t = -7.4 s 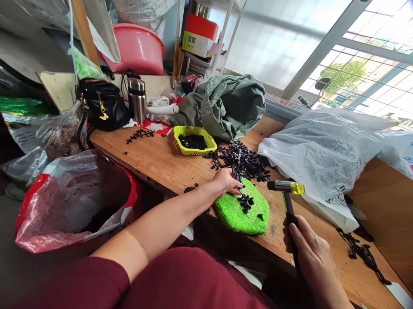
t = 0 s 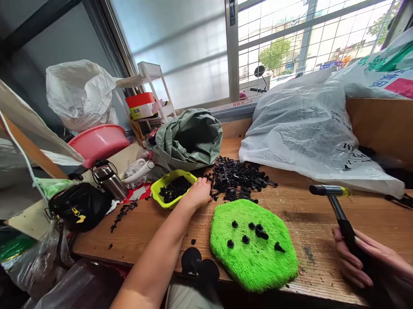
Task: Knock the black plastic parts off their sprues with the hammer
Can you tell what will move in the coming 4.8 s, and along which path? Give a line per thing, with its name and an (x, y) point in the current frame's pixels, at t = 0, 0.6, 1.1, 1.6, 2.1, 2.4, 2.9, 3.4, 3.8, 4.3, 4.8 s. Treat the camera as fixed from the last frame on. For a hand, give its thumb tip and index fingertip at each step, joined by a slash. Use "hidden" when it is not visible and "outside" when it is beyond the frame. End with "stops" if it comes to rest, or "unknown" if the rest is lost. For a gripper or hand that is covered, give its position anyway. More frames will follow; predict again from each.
hammer with yellow and black head: (340, 216) (341, 218) (340, 214) (338, 216) (340, 215) (340, 216) (338, 215) (274, 213) (259, 225) (271, 227) (273, 240)
black plastic sprue with round parts: hidden hidden (193, 220) (204, 208) (228, 216) (228, 216) (228, 217) (227, 217) (227, 220) (222, 220) (224, 227)
left hand: (209, 199)/(210, 190) (198, 167)/(201, 171) (197, 227)/(194, 207) (205, 216)/(202, 212) (228, 220)/(224, 215) (228, 220)/(224, 216) (228, 221)/(225, 216) (229, 220)/(224, 216) (230, 220)/(223, 217) (224, 222)/(217, 218) (227, 227)/(217, 223)
right hand: (350, 237)/(341, 235) (355, 243)/(341, 237) (351, 240)/(339, 234) (348, 239)/(338, 238) (352, 236)/(339, 238) (349, 230)/(337, 237) (346, 232)/(337, 239) (289, 235)/(293, 240) (279, 238)/(282, 244) (286, 244)/(278, 243) (291, 264)/(282, 265)

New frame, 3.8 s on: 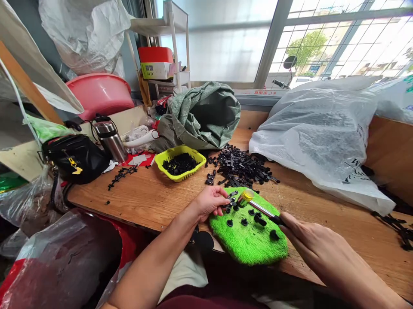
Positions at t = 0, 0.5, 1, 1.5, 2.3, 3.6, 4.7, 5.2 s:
hammer with yellow and black head: (263, 211) (274, 215) (274, 226) (269, 227) (264, 226) (290, 231) (313, 226) (311, 223)
black plastic sprue with round parts: (231, 201) (227, 200) (228, 206) (228, 207) (227, 205) (236, 223) (235, 193) (248, 190)
left hand: (234, 201)/(228, 197) (230, 202)/(222, 197) (232, 207)/(221, 201) (233, 207)/(221, 201) (234, 208)/(220, 201) (238, 216)/(240, 216) (237, 196)/(234, 191) (256, 194)/(244, 191)
right hand: (284, 226)/(280, 231) (289, 232)/(276, 229) (289, 248)/(276, 246) (288, 249)/(274, 243) (282, 250)/(270, 248) (318, 258)/(301, 259) (329, 249)/(310, 249) unknown

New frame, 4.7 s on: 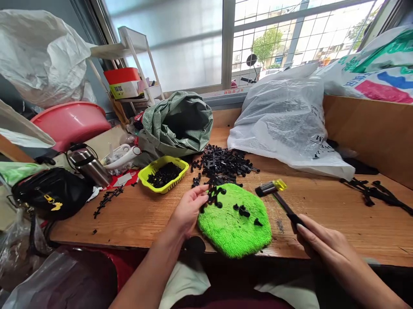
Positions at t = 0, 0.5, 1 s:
black plastic sprue with round parts: (214, 194) (227, 188) (227, 188)
left hand: (215, 197)/(214, 192) (235, 190)/(224, 190) (232, 192)/(223, 190)

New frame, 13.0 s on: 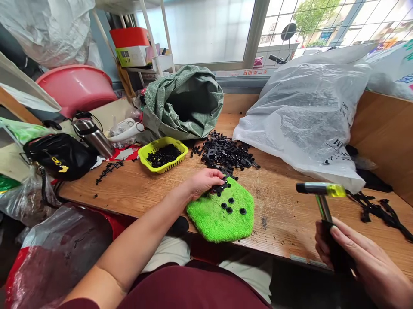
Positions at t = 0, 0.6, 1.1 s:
hammer with yellow and black head: (325, 215) (280, 210) (265, 203)
black plastic sprue with round parts: (219, 187) (225, 194) (225, 195)
left hand: (224, 185)/(224, 182) (229, 193)/(231, 192) (229, 193)/(229, 191)
right hand: (330, 224)/(319, 236) (287, 222)/(284, 231) (274, 215)/(274, 224)

